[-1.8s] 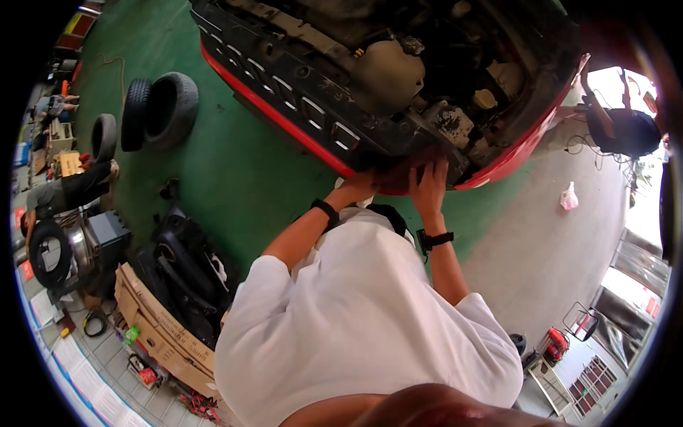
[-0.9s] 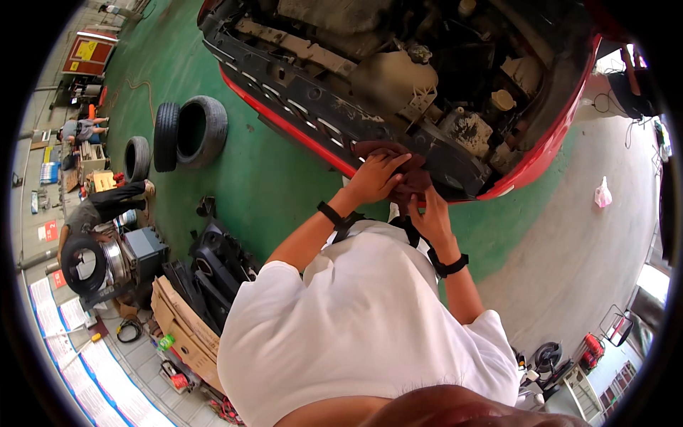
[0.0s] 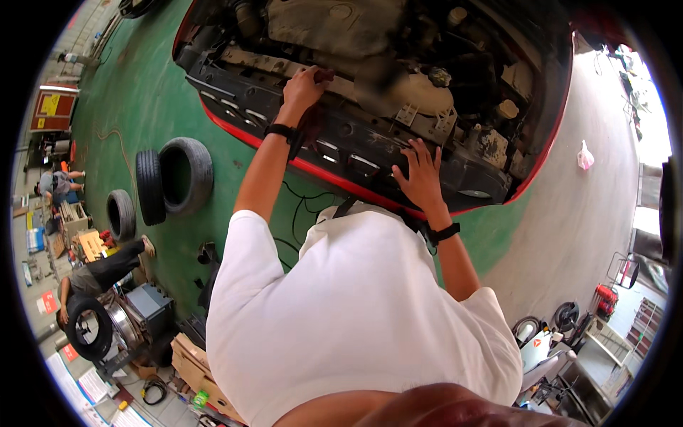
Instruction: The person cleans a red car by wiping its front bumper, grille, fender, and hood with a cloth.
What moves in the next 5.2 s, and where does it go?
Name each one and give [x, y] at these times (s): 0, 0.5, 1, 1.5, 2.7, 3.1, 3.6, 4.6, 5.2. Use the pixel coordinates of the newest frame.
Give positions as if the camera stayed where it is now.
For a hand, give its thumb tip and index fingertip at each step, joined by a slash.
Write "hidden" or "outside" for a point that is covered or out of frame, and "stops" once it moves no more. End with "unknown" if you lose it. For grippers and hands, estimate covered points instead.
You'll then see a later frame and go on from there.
dark maroon cloth: [313, 107] [313, 104] [319, 107] [345, 119] [429, 157] [463, 193] [509, 244] [540, 228] [553, 187]
left hand: [321, 80]/[319, 67] [341, 90]/[341, 84] [337, 81]/[332, 76] [358, 92]/[349, 89] [426, 126]/[422, 125] [469, 169]/[467, 158] [517, 235]/[518, 232] [531, 234]/[530, 229] [523, 215]/[535, 203]
right hand: [396, 169]/[403, 155] [396, 165]/[406, 151] [441, 181]/[451, 172] [446, 187]/[455, 177] [436, 200]/[446, 181] [472, 225]/[484, 210] [526, 247]/[538, 243] [546, 231]/[549, 228] [533, 209]/[548, 191]

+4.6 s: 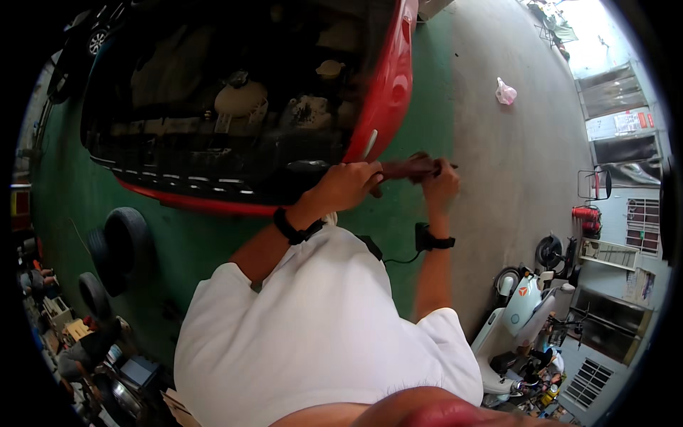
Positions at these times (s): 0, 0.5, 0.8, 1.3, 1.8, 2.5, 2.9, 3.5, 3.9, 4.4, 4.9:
dark maroon cloth: [406, 169] [392, 114] [360, 134] [380, 169] [429, 132] [385, 76] [399, 63] [402, 55] [387, 76] [385, 93] [463, 90]
left hand: [379, 178]/[379, 173] [360, 162]/[365, 141] [351, 154]/[362, 136] [355, 159]/[367, 136] [394, 100]/[386, 86] [366, 94]/[356, 90] [370, 98]/[360, 91] [375, 102]/[360, 91] [376, 110]/[365, 87] [370, 106]/[361, 88] [386, 102]/[369, 97]
right hand: [428, 169]/[431, 165] [389, 151]/[395, 123] [362, 175]/[358, 151] [392, 181]/[392, 168] [457, 136]/[453, 119] [375, 81]/[372, 63] [383, 62]/[373, 50] [373, 56]/[369, 34] [406, 51]/[402, 29] [388, 107]/[377, 84] [465, 84]/[446, 69]

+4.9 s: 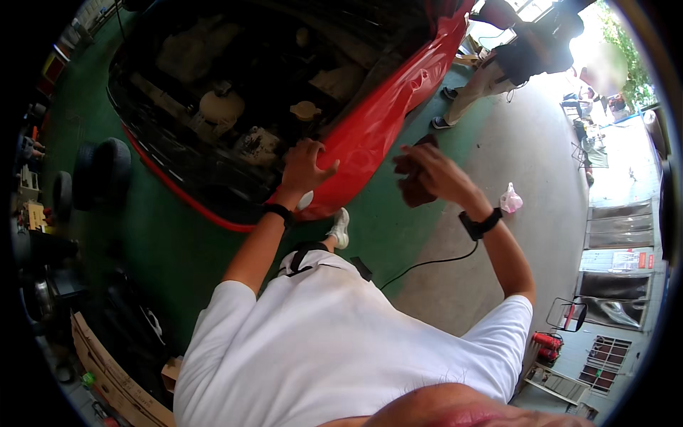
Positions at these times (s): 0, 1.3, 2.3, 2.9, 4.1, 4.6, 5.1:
dark maroon cloth: [417, 177] [399, 85] [369, 112] [372, 109] [450, 45] outside [442, 12]
left hand: [336, 163]/[322, 151] [309, 155]/[303, 151] [299, 155]/[296, 161] [285, 161]/[284, 163] [397, 33]/[382, 27] outside outside
right hand: [425, 172]/[405, 147] [394, 78]/[392, 70] [360, 103]/[360, 97] [365, 105]/[364, 97] [448, 36]/[448, 32] outside [438, 16]/[439, 6]

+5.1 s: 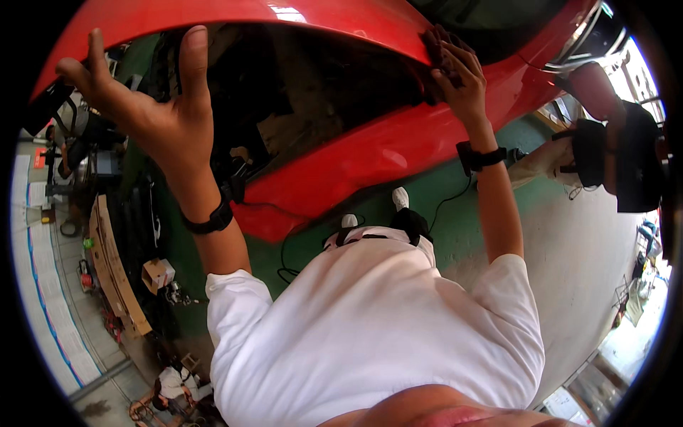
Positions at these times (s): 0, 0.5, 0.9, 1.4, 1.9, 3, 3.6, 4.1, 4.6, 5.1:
dark maroon cloth: [444, 60] [367, 32] [414, 41] [453, 77] [441, 71] [463, 83] [509, 50] [452, 122] [436, 117] [462, 102]
left hand: [221, 41]/[114, 25] [236, 36]/[127, 48] [233, 57]/[186, 48] [238, 49]/[210, 32] [232, 60]/[217, 40] [225, 53]/[204, 37] [231, 44]/[207, 32] [245, 45]/[207, 34] [298, 155]/[285, 142] [317, 160]/[301, 149]
right hand: [433, 67]/[439, 47] [363, 69]/[357, 34] [409, 45]/[404, 30] [450, 70]/[456, 60] [435, 61]/[441, 55] [458, 87]/[460, 74] [500, 54]/[507, 47] [444, 117]/[454, 108] [424, 121]/[437, 106] [450, 102]/[465, 91]

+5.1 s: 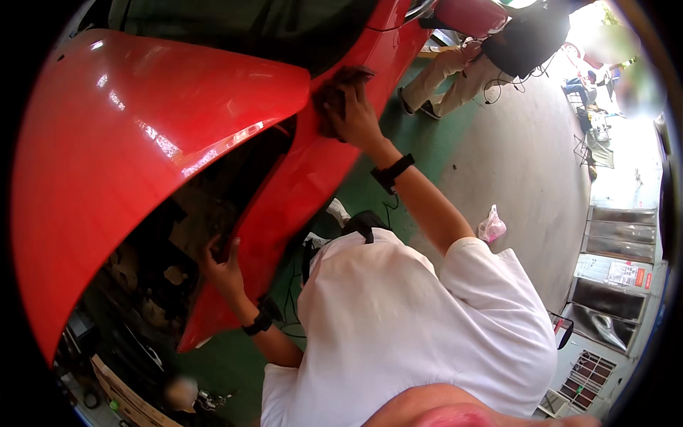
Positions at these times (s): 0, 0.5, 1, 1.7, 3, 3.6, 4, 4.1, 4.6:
dark maroon cloth: [339, 101] [244, 235] [269, 204] [270, 205] [207, 316] [184, 333] [213, 306] [215, 292] [207, 310]
left hand: [236, 240]/[217, 237] [181, 285]/[175, 284] [185, 274]/[182, 269] [191, 268]/[183, 258] [188, 330]/[176, 324] [189, 331]/[177, 327] [188, 332]/[177, 329] [189, 335]/[177, 332] [217, 343]/[193, 330]
right hand: [328, 108]/[337, 88] [241, 248]/[232, 231] [251, 213]/[249, 189] [252, 207]/[249, 186] [198, 319]/[193, 304] [186, 338]/[180, 331] [209, 308]/[198, 297] [211, 298]/[203, 286] [205, 318]/[203, 302]

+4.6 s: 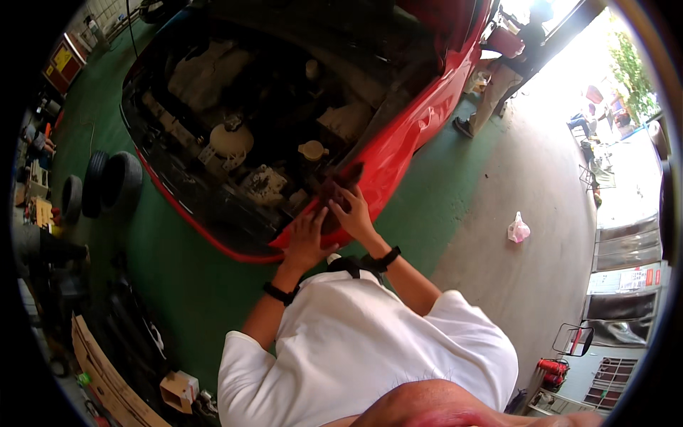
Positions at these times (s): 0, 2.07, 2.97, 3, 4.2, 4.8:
dark maroon cloth: [337, 195] [310, 222] [308, 230] [304, 233] [234, 242] [276, 234]
left hand: [333, 241]/[320, 209] [302, 240]/[300, 211] [301, 244]/[301, 219] [298, 247]/[298, 221] [234, 255]/[229, 220] [278, 249]/[274, 213]
right hand: [331, 205]/[336, 186] [307, 218]/[314, 205] [312, 245]/[315, 212] [308, 248]/[311, 215] [250, 251]/[234, 224] [279, 253]/[273, 226]

